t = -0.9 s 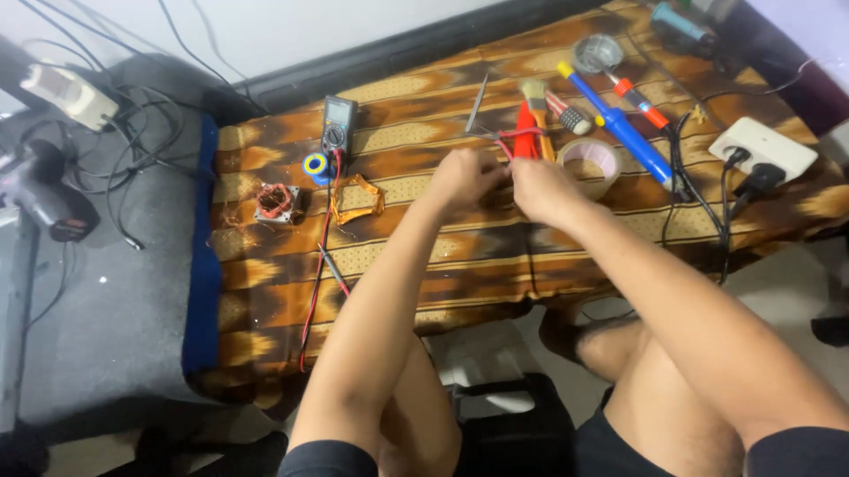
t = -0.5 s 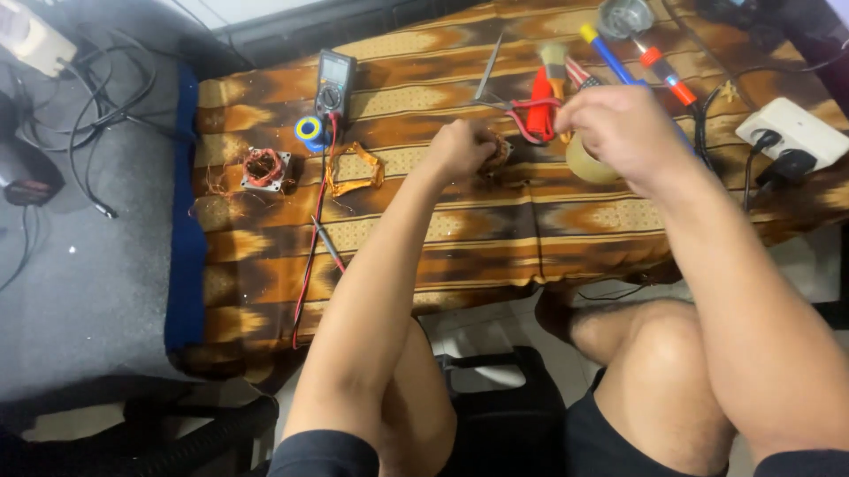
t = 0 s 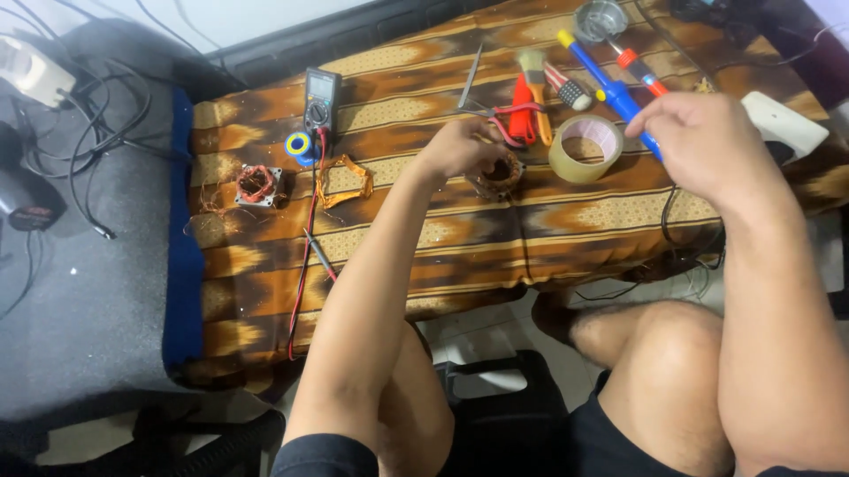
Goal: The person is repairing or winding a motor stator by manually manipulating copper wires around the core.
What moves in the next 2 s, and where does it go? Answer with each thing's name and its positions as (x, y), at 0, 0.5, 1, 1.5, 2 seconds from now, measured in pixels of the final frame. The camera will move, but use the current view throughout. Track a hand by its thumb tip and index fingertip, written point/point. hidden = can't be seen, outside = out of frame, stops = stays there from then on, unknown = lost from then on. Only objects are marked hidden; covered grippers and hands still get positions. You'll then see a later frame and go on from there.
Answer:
round motor stator with copper windings: (497, 174) (497, 169) (496, 173) (494, 174) (450, 156)
left hand: (504, 151)/(498, 146) (501, 197)/(472, 182) (429, 75)/(444, 66) (383, 96)/(406, 62) (282, 87)/(297, 65)
right hand: (659, 122)/(624, 135) (525, 167)/(518, 148) (551, 161)/(550, 168) (504, 204)/(512, 191) (470, 155)/(478, 162)

